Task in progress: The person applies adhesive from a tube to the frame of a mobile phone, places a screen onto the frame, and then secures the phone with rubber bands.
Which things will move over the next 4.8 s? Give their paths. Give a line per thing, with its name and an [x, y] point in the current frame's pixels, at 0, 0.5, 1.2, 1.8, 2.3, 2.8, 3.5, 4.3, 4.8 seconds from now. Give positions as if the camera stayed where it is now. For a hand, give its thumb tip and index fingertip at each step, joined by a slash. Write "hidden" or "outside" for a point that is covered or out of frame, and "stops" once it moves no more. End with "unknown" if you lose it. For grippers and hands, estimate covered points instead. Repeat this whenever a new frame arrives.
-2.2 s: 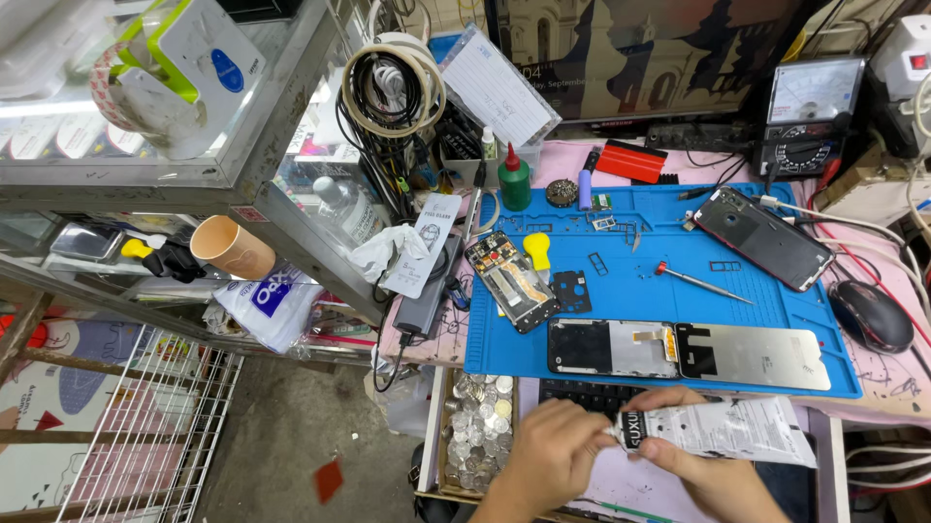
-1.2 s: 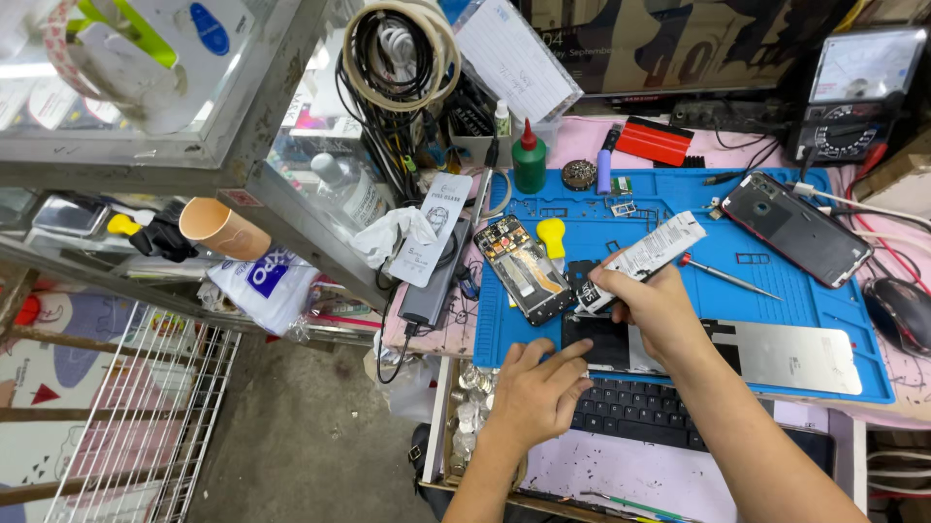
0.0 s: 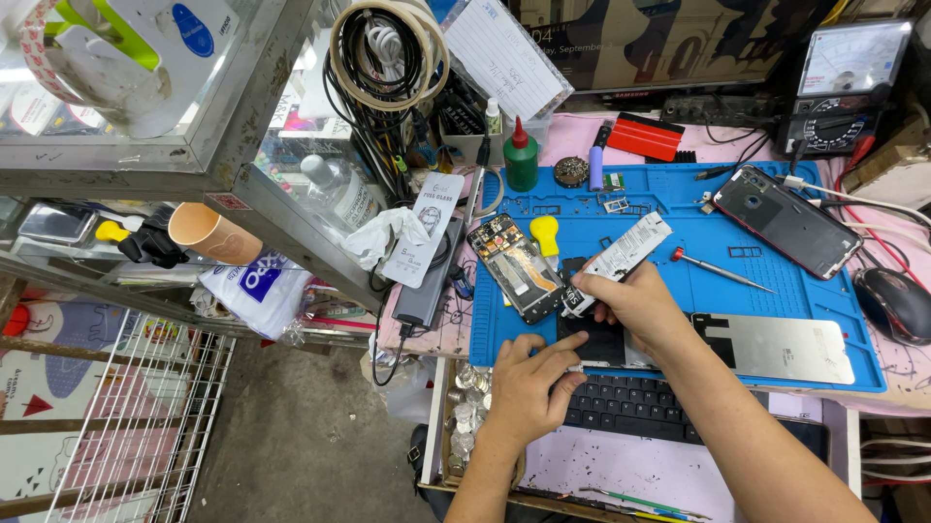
white adhesive tube: [617, 261] [616, 265] [623, 266] [641, 305] [648, 283] [640, 284] [644, 318] [677, 326] [708, 329]
right hand: [578, 280]/[581, 279] [579, 281]/[586, 283] [583, 280]/[588, 277] [590, 310]/[599, 298] [613, 294]/[611, 285] [602, 295]/[603, 281] [599, 321]/[596, 303] [629, 324]/[631, 313] [655, 327]/[657, 314]

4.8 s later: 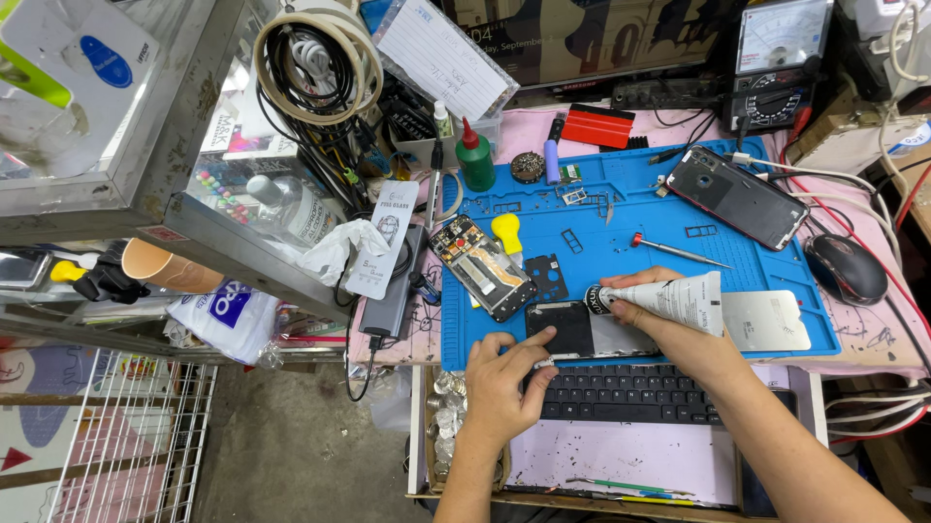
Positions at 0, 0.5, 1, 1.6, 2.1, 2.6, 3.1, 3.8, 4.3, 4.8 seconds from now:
white adhesive tube: [662, 301] [695, 300] [721, 299] [745, 298] [750, 297] [746, 299] [748, 304] [754, 309] [620, 365] [610, 365]
small white tube cap: [544, 363] [546, 363] [547, 365] [549, 365] [548, 366] [549, 364] [549, 366] [509, 363] [495, 366] [495, 366]
left hand: [554, 368]/[545, 360] [558, 369]/[547, 363] [561, 369]/[549, 363] [563, 369]/[551, 363] [563, 370]/[550, 363] [563, 369]/[550, 363] [562, 370]/[550, 362] [519, 361]/[513, 354] [496, 370]/[501, 363] [494, 369]/[502, 361]
right hand: [613, 305]/[614, 292] [644, 304]/[644, 294] [669, 303]/[671, 289] [691, 301]/[693, 290] [695, 301]/[696, 285] [691, 303]/[694, 290] [691, 304]/[695, 292] [735, 310]/[711, 294] [577, 367]/[580, 337] [565, 366]/[564, 334]

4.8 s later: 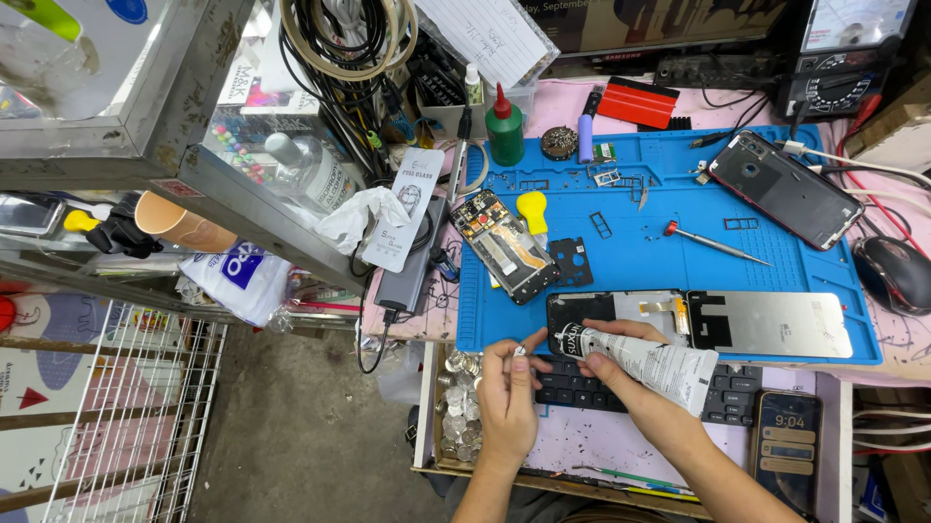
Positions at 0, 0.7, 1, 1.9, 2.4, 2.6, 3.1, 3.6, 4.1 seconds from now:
white adhesive tube: [642, 360] [638, 372] [637, 370] [648, 350] [645, 355] [642, 355] [646, 354] [651, 333] [672, 329]
right hand: [593, 357]/[594, 324] [593, 365]/[598, 338] [591, 365]/[596, 338] [602, 356]/[594, 332] [600, 359]/[593, 335] [598, 360]/[593, 336] [599, 360]/[594, 339] [606, 348]/[601, 330] [629, 346]/[624, 328]

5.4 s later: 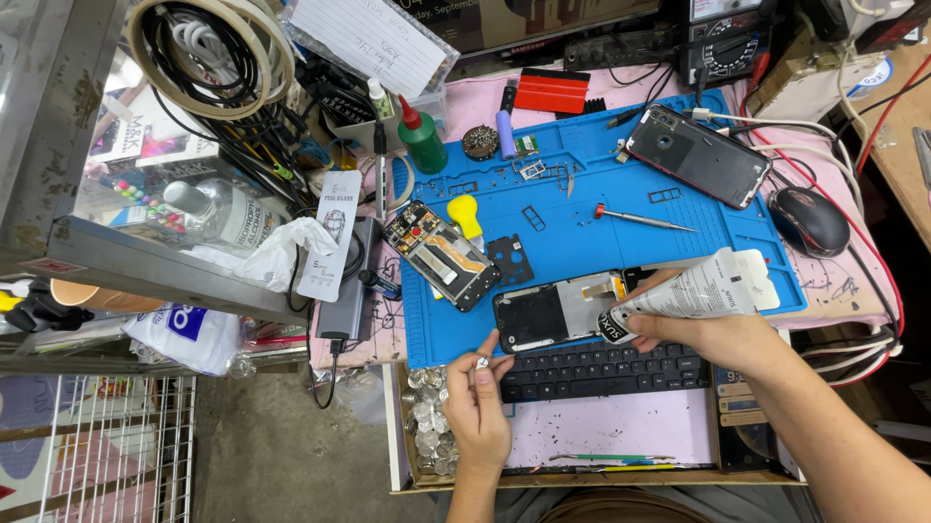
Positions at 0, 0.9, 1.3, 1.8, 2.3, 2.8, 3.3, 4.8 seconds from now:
white adhesive tube: [676, 298] [718, 293] [730, 292] [745, 314] [586, 304] [576, 314] [576, 316] [573, 286]
right hand: [632, 323]/[628, 304] [667, 317]/[666, 304] [681, 317]/[678, 304] [684, 334]/[673, 308] [554, 320]/[553, 298] [536, 329]/[532, 312] [537, 334]/[530, 316] [534, 296]/[536, 280]

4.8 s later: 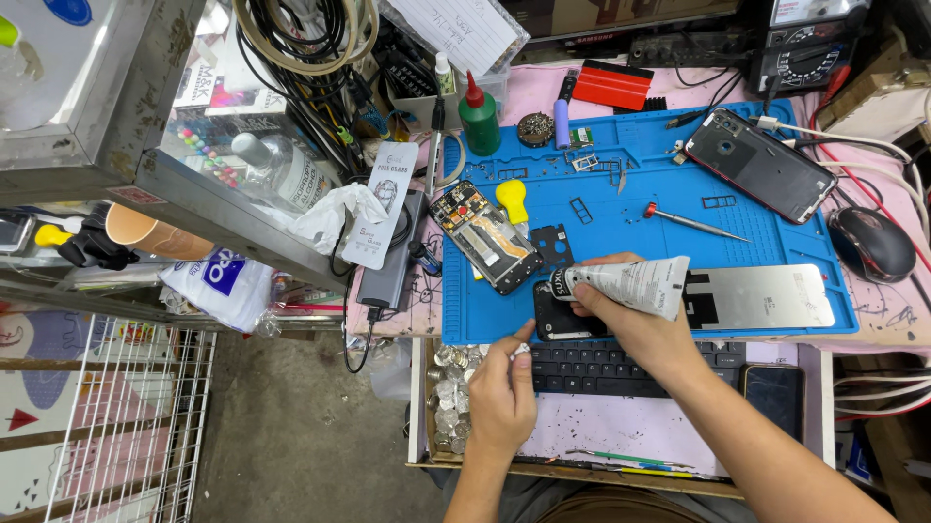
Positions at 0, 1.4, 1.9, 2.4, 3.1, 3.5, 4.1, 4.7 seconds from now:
white adhesive tube: [626, 283] [921, 409] [920, 388] [808, 315] [786, 314] [785, 317] [779, 329] [783, 327]
small white tube cap: [521, 350] [652, 233] stops
silver-backed phone screen: [755, 298] [803, 295] [753, 275] [624, 303] [611, 305] stops
left hand: [519, 353]/[520, 342] [767, 343]/[789, 253] [760, 324]/[773, 217] [637, 348]/[618, 256] [629, 351]/[605, 260] [630, 354]/[613, 268] stops
right hand: [584, 289]/[587, 273] [919, 411]/[874, 372] [884, 383]/[863, 350] [754, 305]/[760, 282] [729, 300]/[734, 277] [727, 305]/[735, 281] [721, 312]/[735, 290] [720, 312]/[735, 288]

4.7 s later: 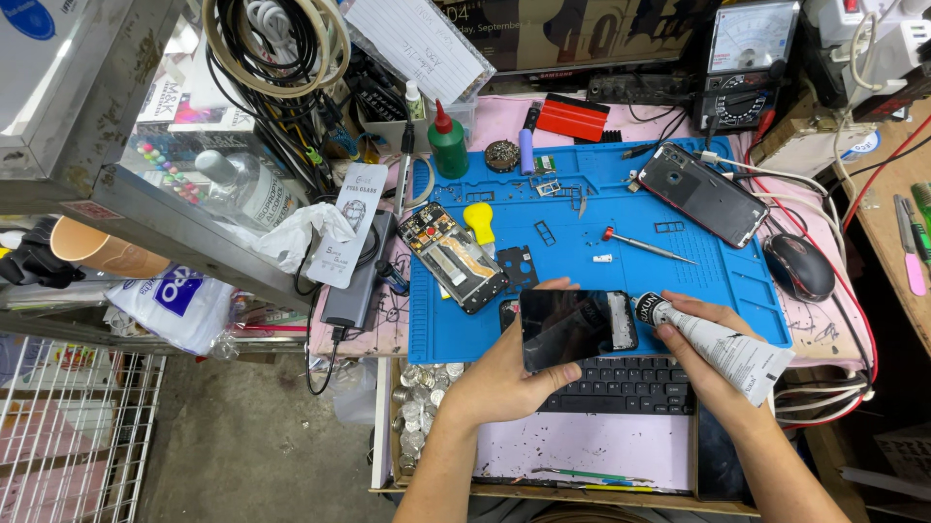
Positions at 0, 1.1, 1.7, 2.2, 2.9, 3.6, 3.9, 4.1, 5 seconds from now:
white adhesive tube: [716, 343] [685, 365] stops
right hand: [661, 331]/[673, 307] [645, 337]/[653, 321] stops

